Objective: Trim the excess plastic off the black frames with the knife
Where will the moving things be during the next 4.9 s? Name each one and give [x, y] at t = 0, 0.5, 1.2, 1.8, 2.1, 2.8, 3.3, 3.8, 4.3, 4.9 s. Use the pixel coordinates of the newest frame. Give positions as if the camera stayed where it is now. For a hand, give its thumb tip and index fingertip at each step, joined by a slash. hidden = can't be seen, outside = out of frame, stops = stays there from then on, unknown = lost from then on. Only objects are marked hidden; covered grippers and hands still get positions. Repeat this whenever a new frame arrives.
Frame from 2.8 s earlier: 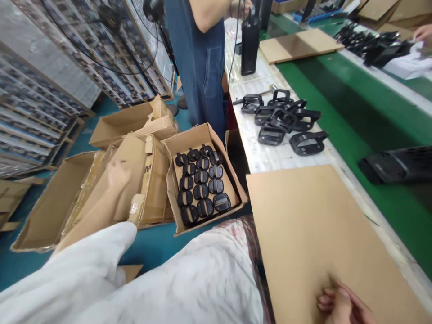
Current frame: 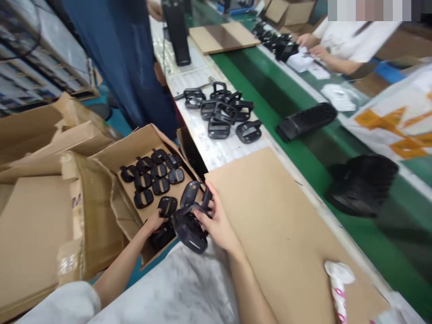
black plastic cover with handle: [194, 196] [286, 212] [321, 225] [341, 243] [390, 292] outside [335, 283] [344, 309] outside outside
black plastic cover with handle: [190, 230] [281, 241] [304, 253] [363, 303] stops
bunch of black plastic covers: hidden hidden [273, 184] [274, 187] [286, 196] stops
black U-shaped plastic frame: hidden hidden hidden hidden hidden outside outside [378, 314] [366, 311] [379, 323]
right hand: [195, 212]/[207, 182] [278, 215]/[286, 197] [289, 234]/[297, 209] [343, 245]/[338, 235] [332, 286]/[330, 290] outside outside outside outside outside

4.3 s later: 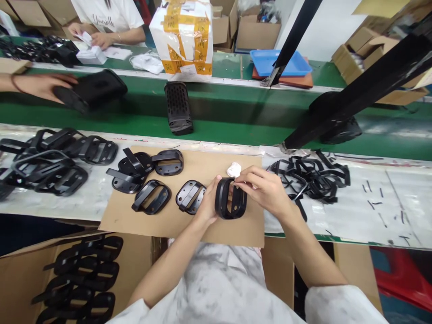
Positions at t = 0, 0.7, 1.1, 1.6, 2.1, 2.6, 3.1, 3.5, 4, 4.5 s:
black plastic cover with handle: [230, 198] [231, 198] [231, 199] [235, 194] [240, 193] [242, 199] [243, 192] [245, 195] [248, 193] [248, 189]
black U-shaped plastic frame: [230, 184] [233, 184] [232, 185] [223, 184] [226, 183] [226, 201] [225, 191] [225, 194] [229, 193] [229, 187]
left hand: [225, 173]/[228, 183] [225, 172]/[229, 183] [222, 173]/[224, 182] [233, 182]/[230, 181] [228, 180]/[226, 180] [221, 180]/[219, 195] [222, 183]/[225, 191] [221, 177]/[226, 188] [225, 174]/[229, 190] [225, 185]/[226, 197]
right hand: [237, 182]/[237, 183] [239, 182]/[243, 185] [236, 180]/[245, 186] [229, 197]/[233, 172] [231, 196]/[236, 169] [236, 204]/[231, 175] [241, 190]/[238, 164] [239, 196]/[235, 166] [246, 195]/[241, 169] [250, 186]/[244, 163]

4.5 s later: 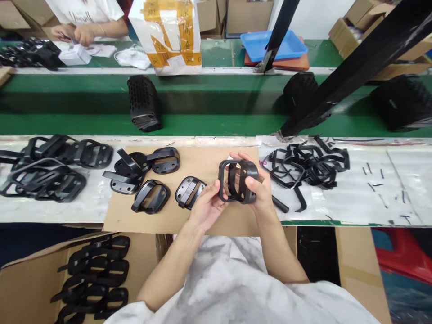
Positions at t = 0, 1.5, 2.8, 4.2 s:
black plastic cover with handle: [244, 181] [224, 162] [228, 169] [225, 160]
hammer with white wrapped head: [262, 186] [243, 187] [246, 178] [243, 184]
black U-shaped plastic frame: [225, 180] [216, 164] [217, 174] [215, 162]
left hand: [221, 179]/[224, 191] [215, 149]/[211, 164] [210, 157]/[214, 156] [220, 153]/[215, 167]
right hand: [246, 177]/[240, 155] [246, 190]/[244, 199] [233, 182]/[237, 186] [247, 185]/[244, 177]

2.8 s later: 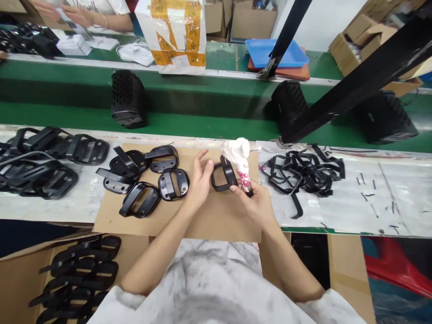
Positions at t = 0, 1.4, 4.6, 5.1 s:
black plastic cover with handle: [227, 173] [225, 163] hidden hidden
black plastic cover with handle: [173, 184] [173, 184] [173, 184] [185, 181]
hammer with white wrapped head: [246, 183] [240, 188] [250, 188] [251, 190]
black U-shaped plastic frame: [216, 177] [214, 165] hidden hidden
left hand: [210, 159]/[214, 159] [220, 157]/[214, 170] unknown
right hand: [232, 186]/[235, 190] [245, 190]/[242, 181] [250, 190]/[243, 187] [270, 171]/[279, 181]

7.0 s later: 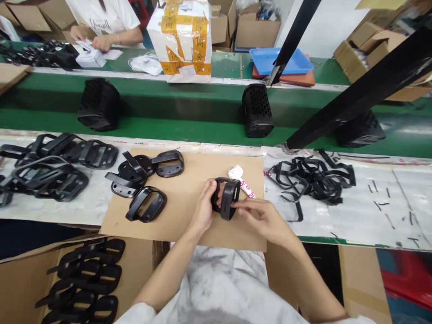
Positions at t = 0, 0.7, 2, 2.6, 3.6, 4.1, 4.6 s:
black plastic cover with handle: [227, 198] [244, 204] [247, 192] [226, 188] [226, 174] [217, 171] [226, 184]
hammer with white wrapped head: [250, 193] [250, 193] [250, 193] [250, 193] [243, 204] [259, 197] [242, 195]
black U-shaped plastic frame: [219, 193] [228, 204] [227, 193] [216, 186] [216, 175] [204, 170] [215, 184]
left hand: [219, 180]/[220, 186] [225, 185]/[231, 193] [221, 183]/[229, 194] [209, 174]/[208, 185] [216, 165]/[212, 178] [200, 155]/[202, 171] unknown
right hand: [237, 209]/[229, 205] [238, 207]/[239, 181] [234, 204]/[238, 170] [227, 208]/[233, 175] [249, 204]/[243, 207] [252, 207]/[253, 205] [231, 200]/[233, 201]

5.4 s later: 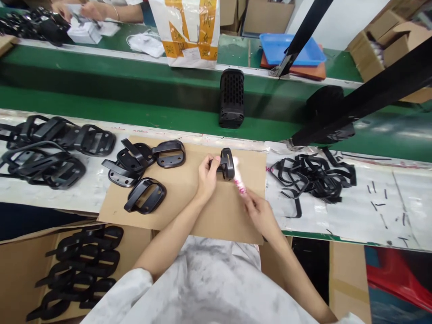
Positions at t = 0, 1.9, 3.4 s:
black plastic cover with handle: [227, 164] [244, 176] outside
hammer with white wrapped head: [243, 192] [267, 205] [248, 188]
black U-shaped plastic frame: [217, 166] [224, 177] outside
left hand: [218, 155]/[212, 168] [219, 179]/[227, 188] outside

